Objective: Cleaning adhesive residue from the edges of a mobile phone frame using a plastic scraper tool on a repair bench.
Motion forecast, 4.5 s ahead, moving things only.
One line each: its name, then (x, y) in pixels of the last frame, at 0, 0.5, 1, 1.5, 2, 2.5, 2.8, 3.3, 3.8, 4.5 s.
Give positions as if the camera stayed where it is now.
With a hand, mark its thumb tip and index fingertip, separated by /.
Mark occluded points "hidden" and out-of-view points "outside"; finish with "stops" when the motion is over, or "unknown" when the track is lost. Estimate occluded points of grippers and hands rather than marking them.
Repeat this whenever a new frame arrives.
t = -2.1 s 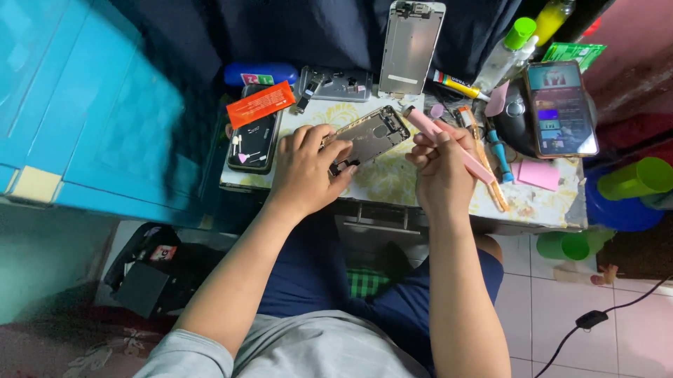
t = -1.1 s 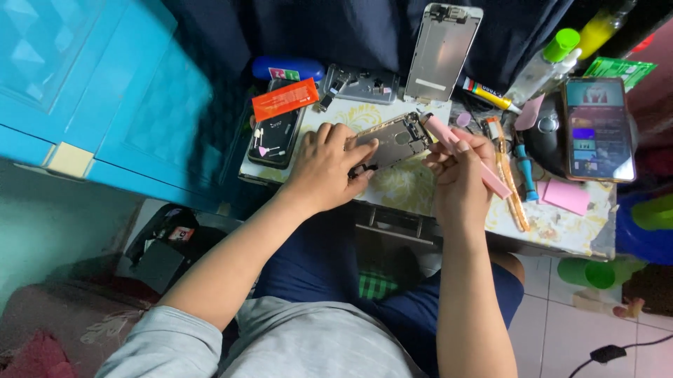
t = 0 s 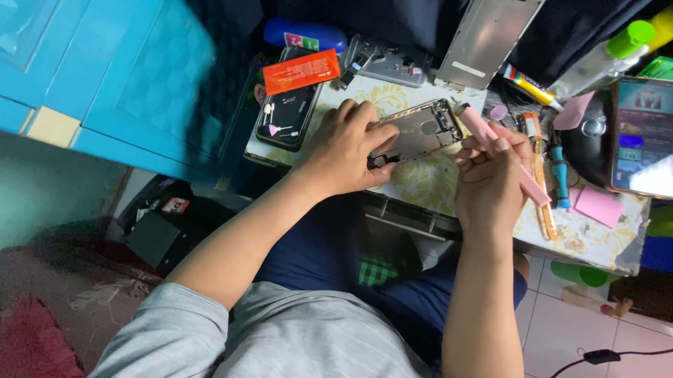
left hand: (395, 167)/(384, 142) (391, 167)/(380, 137) (390, 167)/(380, 140) (389, 168)/(385, 140) (391, 165)/(379, 144) (392, 168)/(387, 139) (393, 168)/(381, 140) (394, 168)/(375, 148) (391, 168)/(380, 144) (384, 133)/(382, 133)
right hand: (504, 141)/(497, 129) (514, 143)/(499, 132) (517, 142)/(492, 133) (520, 143)/(495, 132) (527, 146)/(502, 130) (529, 146)/(505, 130) (529, 148)/(505, 131) (527, 145)/(504, 131) (526, 145)/(502, 130) (495, 141)/(491, 132)

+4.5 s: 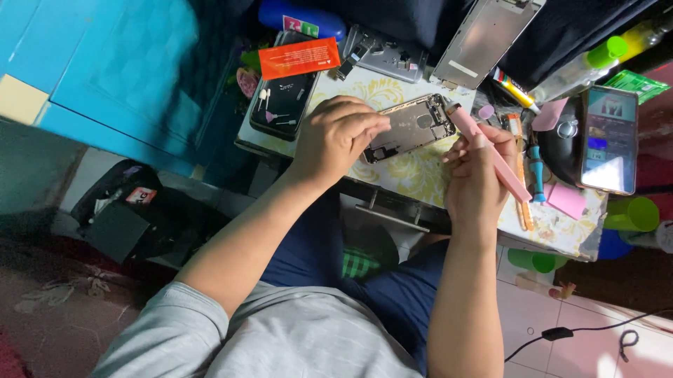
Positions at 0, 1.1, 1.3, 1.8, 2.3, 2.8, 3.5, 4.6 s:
pink pen-shaped rotary tool: (489, 152) (455, 149) (458, 151) (447, 146) (445, 146) (443, 146) (445, 147) (478, 153)
open metal phone frame: (405, 128) (386, 114) (384, 114) (391, 119) (391, 118) (392, 120) (392, 120) (405, 127)
left hand: (385, 126)/(383, 126) (361, 114)/(354, 117) (357, 116)/(356, 113) (384, 157)/(370, 108) (379, 153)/(367, 102) (380, 154)/(368, 103) (376, 154)/(366, 122) (387, 161)/(380, 134)
right hand: (486, 138)/(482, 129) (432, 138)/(431, 132) (438, 139)/(430, 131) (428, 135)/(416, 134) (424, 132)/(414, 133) (421, 131)/(413, 135) (426, 134)/(417, 136) (468, 143)/(456, 132)

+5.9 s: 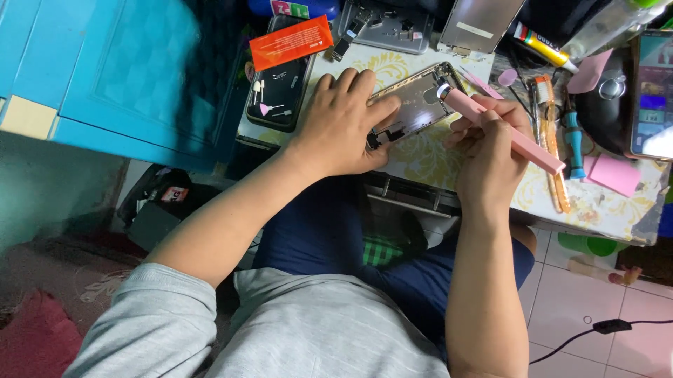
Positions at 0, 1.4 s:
pink pen-shaped rotary tool: (501, 129) (450, 145)
left hand: (392, 149)/(389, 101) (368, 105)/(363, 108)
right hand: (490, 114)/(474, 107) (439, 148)/(446, 126)

